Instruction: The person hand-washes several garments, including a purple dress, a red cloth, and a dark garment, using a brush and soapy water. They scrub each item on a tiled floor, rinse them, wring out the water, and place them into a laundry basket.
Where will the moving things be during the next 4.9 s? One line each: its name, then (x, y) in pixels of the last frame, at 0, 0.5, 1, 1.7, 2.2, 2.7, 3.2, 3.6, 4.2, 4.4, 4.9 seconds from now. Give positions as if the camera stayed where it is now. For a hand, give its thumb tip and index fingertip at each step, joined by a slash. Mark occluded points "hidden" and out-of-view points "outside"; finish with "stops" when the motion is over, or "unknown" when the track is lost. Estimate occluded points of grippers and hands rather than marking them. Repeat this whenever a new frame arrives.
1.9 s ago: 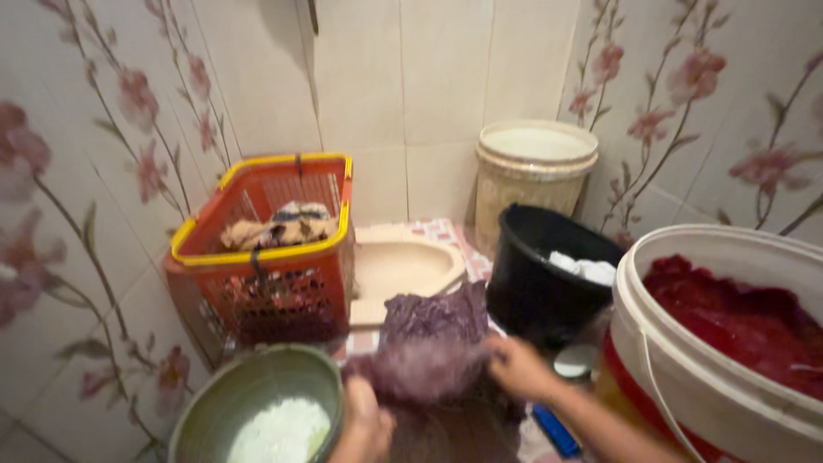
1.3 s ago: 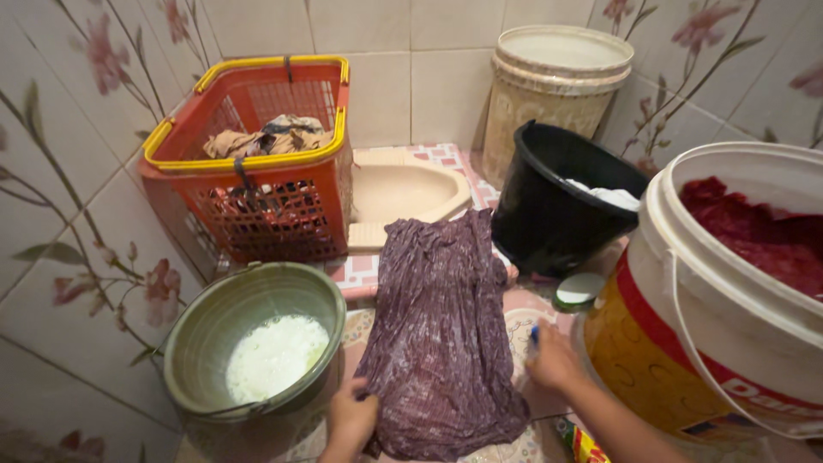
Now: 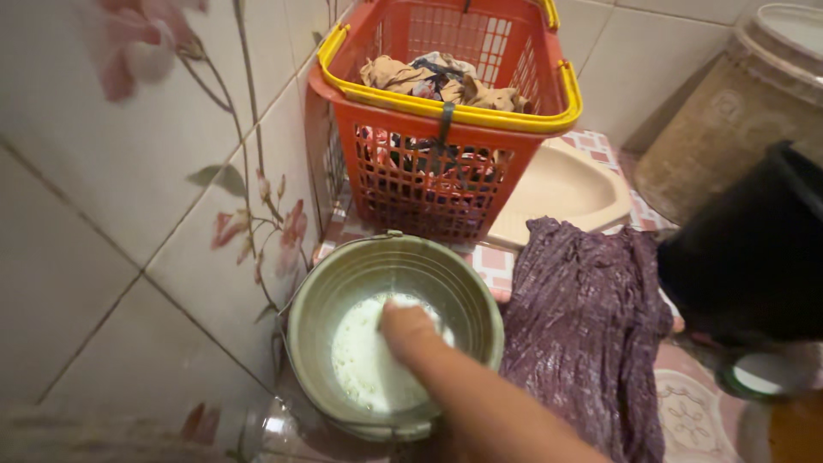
purple garment: (585, 337) (578, 381) (565, 375) (574, 380) (584, 380) (592, 375) (574, 383) (575, 402) (583, 417) (580, 444) (591, 427)
scrub brush with blue bristles: (390, 318) (534, 323) (588, 421) (553, 458) (513, 460) (532, 413) (577, 395) (503, 456) (502, 364) (650, 345) (526, 458)
left hand: (491, 425)/(490, 390) (464, 457)/(473, 442) outside outside (467, 440)/(450, 433) outside/(462, 459) (491, 461)/(475, 449) outside outside/(414, 453) (464, 462)/(454, 456) outside
right hand: (388, 331)/(388, 315) (554, 315)/(504, 307) (582, 443)/(566, 420) (589, 458)/(577, 444) outside/(509, 443) (547, 441)/(522, 408) (590, 420)/(570, 393) (521, 457)/(509, 436) (507, 370)/(522, 341) (635, 369)/(641, 341) outside/(518, 455)

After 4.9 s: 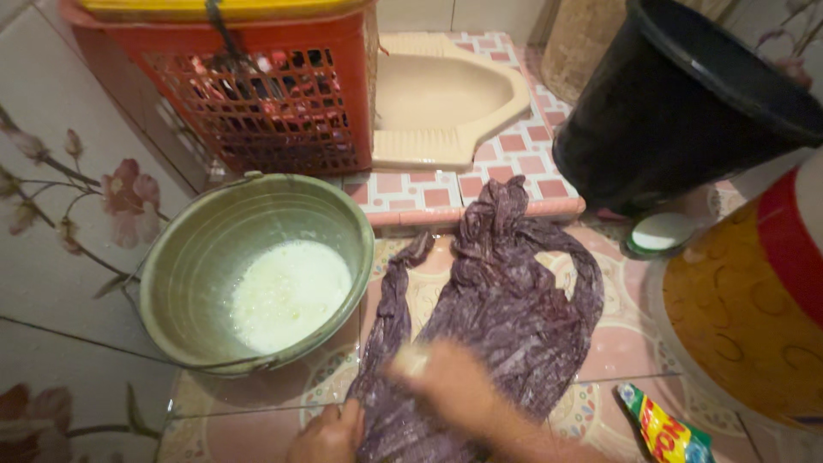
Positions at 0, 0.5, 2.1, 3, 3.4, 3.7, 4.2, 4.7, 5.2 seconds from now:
purple garment: (495, 322) (461, 325) (489, 323) (466, 339) (484, 336) (468, 328) (436, 360) (427, 358) (422, 360)
scrub brush with blue bristles: (410, 363) (458, 340) (406, 371) (486, 283) (568, 289) (609, 315) (531, 287) (535, 304) (489, 331)
left hand: (360, 417)/(350, 406) (351, 415)/(336, 416) (390, 395)/(372, 393) (380, 402)/(364, 406) (450, 403)/(441, 401) (461, 410)/(465, 397) (378, 401)/(357, 365) (390, 403)/(375, 378) (412, 442)/(398, 403)
right hand: (427, 373)/(410, 363) (462, 361)/(450, 346) (413, 377)/(391, 360) (502, 300)/(492, 291) (565, 278)/(567, 250) (599, 302)/(607, 281) (514, 306)/(533, 278) (518, 330)/(509, 306) (508, 353)/(494, 345)

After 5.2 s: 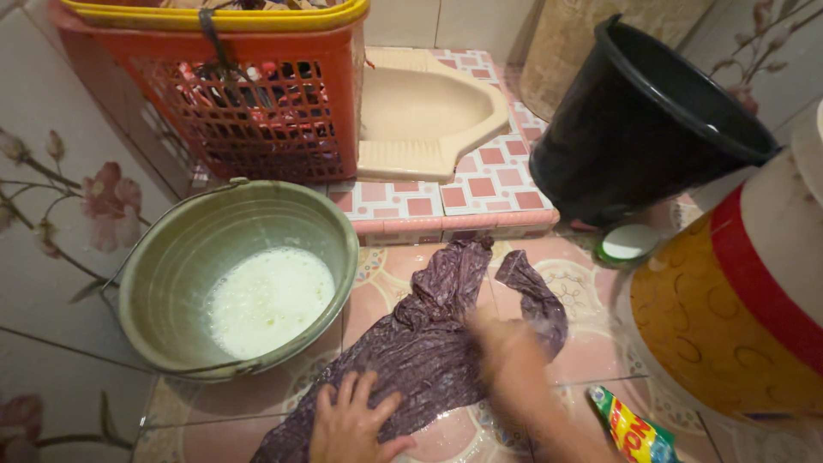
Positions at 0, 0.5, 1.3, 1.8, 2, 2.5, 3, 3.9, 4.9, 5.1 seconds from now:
purple garment: (414, 354) (409, 347) (409, 343) (413, 347) (442, 338) (398, 363) outside outside outside (722, 309)
scrub brush with blue bristles: (480, 325) (476, 338) (518, 268) (494, 247) (363, 339) (441, 303) (428, 403) hidden hidden outside
left hand: (404, 434)/(391, 395) (418, 408)/(416, 399) (387, 406)/(367, 391) (385, 417)/(367, 404) (385, 419)/(365, 405) (320, 404)/(307, 382) (391, 372)/(390, 334) unknown
right hand: (498, 347)/(485, 339) (482, 354)/(469, 345) (502, 284)/(496, 265) (478, 266)/(476, 255) (398, 320)/(397, 312) (444, 322)/(463, 284) outside/(420, 382) unknown

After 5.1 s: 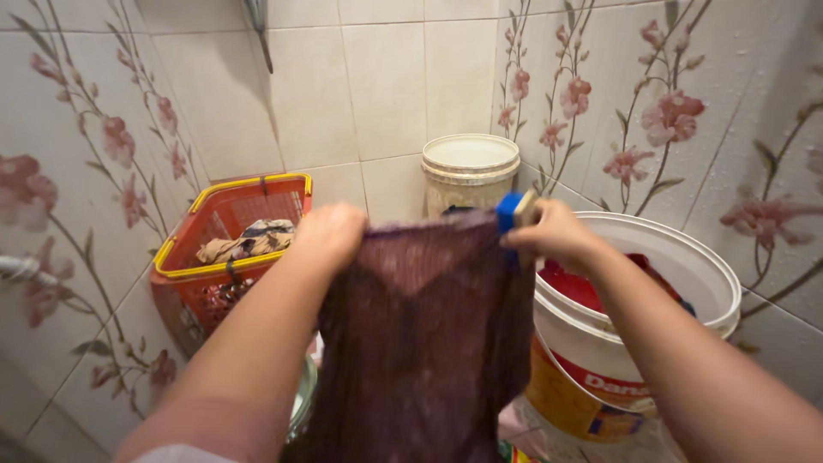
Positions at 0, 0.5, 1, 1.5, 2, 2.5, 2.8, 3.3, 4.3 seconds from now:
purple garment: (418, 341) (381, 364) (384, 430) (427, 396) (398, 434) (407, 430) (400, 440) (396, 438) (426, 428)
scrub brush with blue bristles: (517, 219) (443, 342) (343, 406) (263, 392) (295, 370) outside (426, 377) (400, 394) (333, 448)
left hand: (353, 230)/(356, 229) (345, 354)/(332, 340) outside outside outside outside outside outside outside
right hand: (505, 237)/(509, 221) (462, 374)/(438, 335) (349, 431)/(350, 397) (272, 413)/(269, 399) (296, 361)/(287, 369) (376, 430)/(371, 442) (407, 392)/(407, 391) (403, 391)/(402, 392) (351, 434)/(335, 428)

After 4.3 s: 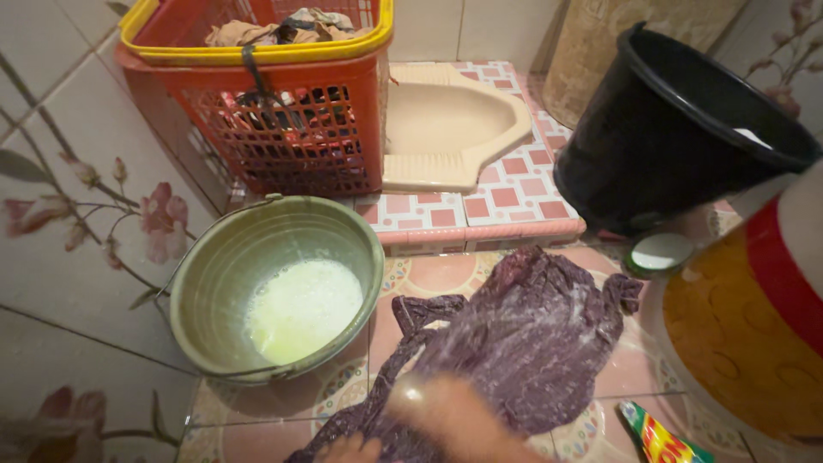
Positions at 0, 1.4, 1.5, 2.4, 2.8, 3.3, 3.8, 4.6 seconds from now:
purple garment: (504, 350) (492, 380) (483, 383) (487, 378) (484, 376) (511, 364) (524, 354) (491, 368)
scrub brush with blue bristles: (408, 395) (584, 301) (539, 281) (583, 285) (427, 309) (397, 416) (430, 374) (537, 314)
left hand: (389, 458)/(368, 444) (373, 389)/(350, 381) (376, 405)/(349, 394) (355, 418)/(343, 417) (358, 407)/(348, 405) (386, 407)/(376, 404) (428, 417)/(411, 382) (412, 405)/(399, 376)
right hand: (435, 381)/(411, 366) (573, 327)/(592, 302) (523, 321)/(535, 301) (570, 290)/(572, 266) (446, 321)/(468, 289) (478, 343)/(476, 329) (469, 351)/(467, 349) (549, 306)/(553, 313)

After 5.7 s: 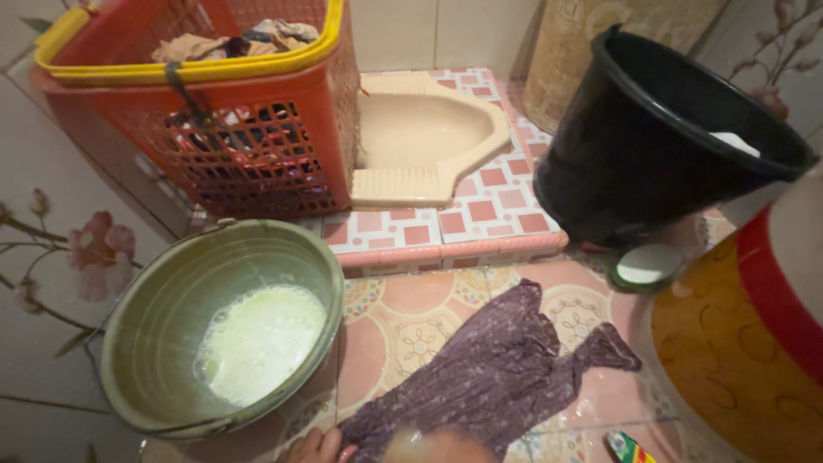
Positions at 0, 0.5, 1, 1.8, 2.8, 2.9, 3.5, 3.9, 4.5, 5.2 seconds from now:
purple garment: (469, 379) (456, 378) (450, 387) outside outside outside outside outside outside outside
scrub brush with blue bristles: (405, 445) (421, 421) (553, 334) stops
left hand: (350, 448)/(334, 435) (349, 441)/(331, 417) outside/(360, 437) outside/(407, 462) unknown
right hand: (482, 355)/(479, 357) (487, 366)/(471, 347) outside/(422, 380) outside outside outside/(811, 322) unknown

